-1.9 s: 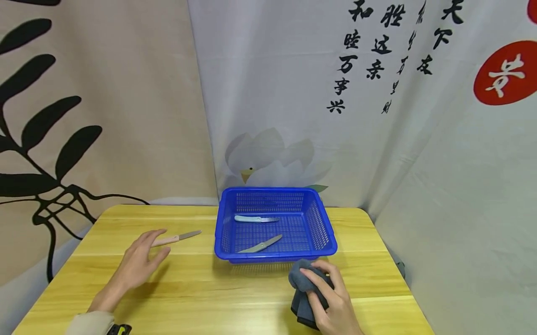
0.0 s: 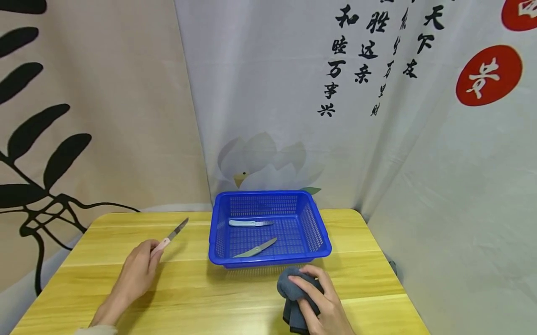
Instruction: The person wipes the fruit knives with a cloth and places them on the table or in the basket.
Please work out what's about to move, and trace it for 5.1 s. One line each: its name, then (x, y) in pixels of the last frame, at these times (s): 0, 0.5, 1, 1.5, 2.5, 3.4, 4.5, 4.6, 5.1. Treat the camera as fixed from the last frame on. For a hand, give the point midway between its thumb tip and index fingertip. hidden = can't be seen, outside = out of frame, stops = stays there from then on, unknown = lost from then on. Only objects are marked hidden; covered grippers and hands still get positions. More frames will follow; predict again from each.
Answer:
fruit knife with pale pink handle: (169, 239) (205, 250) (237, 258) (241, 261) (247, 268) (241, 267) (247, 270) (248, 272) (242, 272)
dark gray cloth: (298, 299) (285, 287) (279, 274) (278, 274) (292, 262) (278, 277) (290, 265) (295, 263) (306, 262)
left hand: (157, 247) (194, 259) (226, 265) (236, 269) (236, 273) (235, 273) (236, 275) (236, 277) (231, 277)
right hand: (288, 286) (275, 274) (266, 264) (254, 267) (272, 253) (257, 273) (271, 258) (275, 255) (288, 251)

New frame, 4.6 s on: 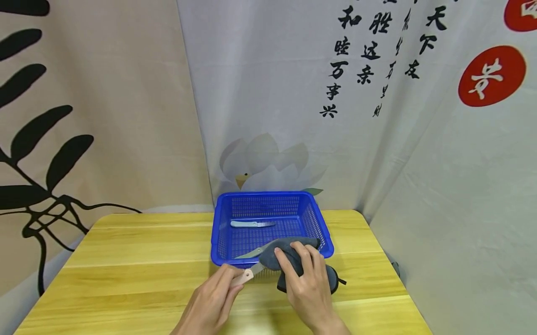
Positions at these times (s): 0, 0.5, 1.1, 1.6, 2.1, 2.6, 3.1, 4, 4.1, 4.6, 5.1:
fruit knife with pale pink handle: (251, 273) (245, 273) (245, 269) (244, 269) (243, 275) (253, 273) (253, 274) (242, 270) (241, 270) (238, 274) (248, 272)
dark gray cloth: (298, 264) (309, 263) (284, 277) (279, 279) (285, 274) (297, 266) (307, 261) (277, 281) (277, 281) (280, 276) (290, 267)
right hand: (278, 256) (291, 252) (263, 274) (256, 277) (264, 271) (276, 262) (287, 252) (257, 278) (255, 279) (258, 273) (269, 262)

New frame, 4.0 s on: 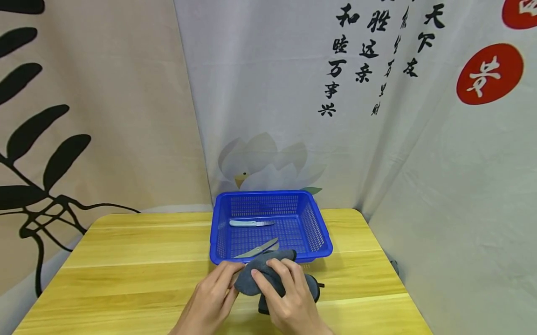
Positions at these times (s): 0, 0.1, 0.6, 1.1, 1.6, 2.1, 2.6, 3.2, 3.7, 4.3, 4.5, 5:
fruit knife with pale pink handle: (240, 270) (239, 270) (237, 274) (246, 271) (243, 272) (237, 265) (243, 264) (247, 265) (241, 282) (249, 274) (248, 274) (242, 269)
dark gray cloth: (275, 280) (275, 280) (279, 275) (289, 266) (308, 257) (298, 264) (279, 271) (273, 273) (280, 266) (291, 258) (296, 255) (299, 261)
right hand: (255, 278) (254, 279) (256, 272) (268, 261) (291, 247) (284, 259) (261, 274) (252, 275) (261, 265) (271, 255) (278, 250) (282, 253)

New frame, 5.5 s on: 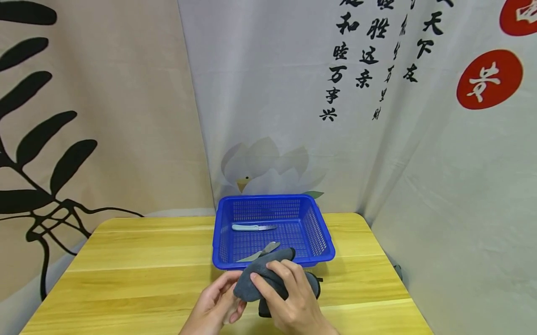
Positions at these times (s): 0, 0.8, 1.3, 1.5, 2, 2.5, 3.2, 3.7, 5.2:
fruit knife with pale pink handle: (249, 270) (245, 283) (251, 277) (249, 280) (245, 275) (248, 270) (244, 288) (250, 280) (249, 270)
dark gray cloth: (275, 280) (283, 271) (292, 263) (299, 260) (299, 266) (276, 280) (282, 274) (290, 266) (276, 281)
left hand: (241, 278) (239, 281) (239, 284) (238, 289) (236, 281) (240, 276) (242, 280) (241, 283) (241, 276)
right hand: (254, 281) (262, 269) (271, 259) (279, 253) (282, 261) (256, 281) (260, 274) (270, 263) (258, 279)

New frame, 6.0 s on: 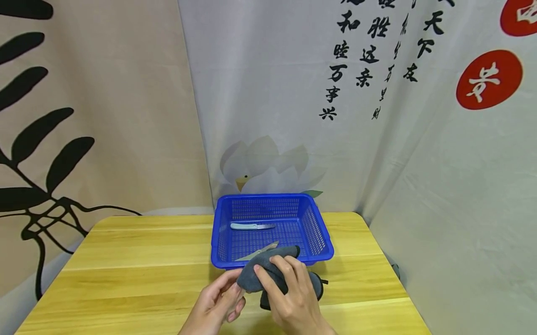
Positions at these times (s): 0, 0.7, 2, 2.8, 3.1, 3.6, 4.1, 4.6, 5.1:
fruit knife with pale pink handle: (241, 288) (251, 280) (242, 271) (249, 271) (248, 274) (250, 281) (253, 281) (245, 279) (242, 249)
dark gray cloth: (279, 276) (290, 268) (311, 257) (276, 278) (279, 276) (289, 269) (298, 264) (317, 258) (321, 269)
left hand: (241, 279) (243, 280) (233, 277) (242, 278) (242, 279) (241, 281) (243, 284) (234, 283) (233, 253)
right hand: (257, 274) (270, 264) (293, 247) (255, 278) (257, 277) (269, 265) (278, 259) (300, 249) (315, 259)

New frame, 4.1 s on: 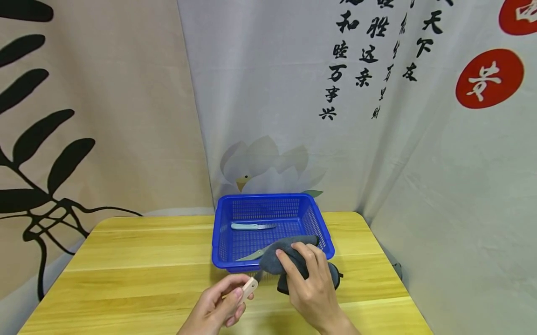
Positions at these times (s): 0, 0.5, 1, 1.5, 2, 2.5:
fruit knife with pale pink handle: (253, 281) (245, 279) (243, 249) (253, 235) (258, 229) (261, 243)
dark gray cloth: (299, 263) (317, 258) (321, 269) (322, 282) (320, 287) (319, 289)
left hand: (243, 284) (235, 283) (234, 254) (244, 238) (248, 233) (245, 231)
right hand: (279, 259) (300, 249) (315, 259) (316, 268) (312, 272) (312, 276)

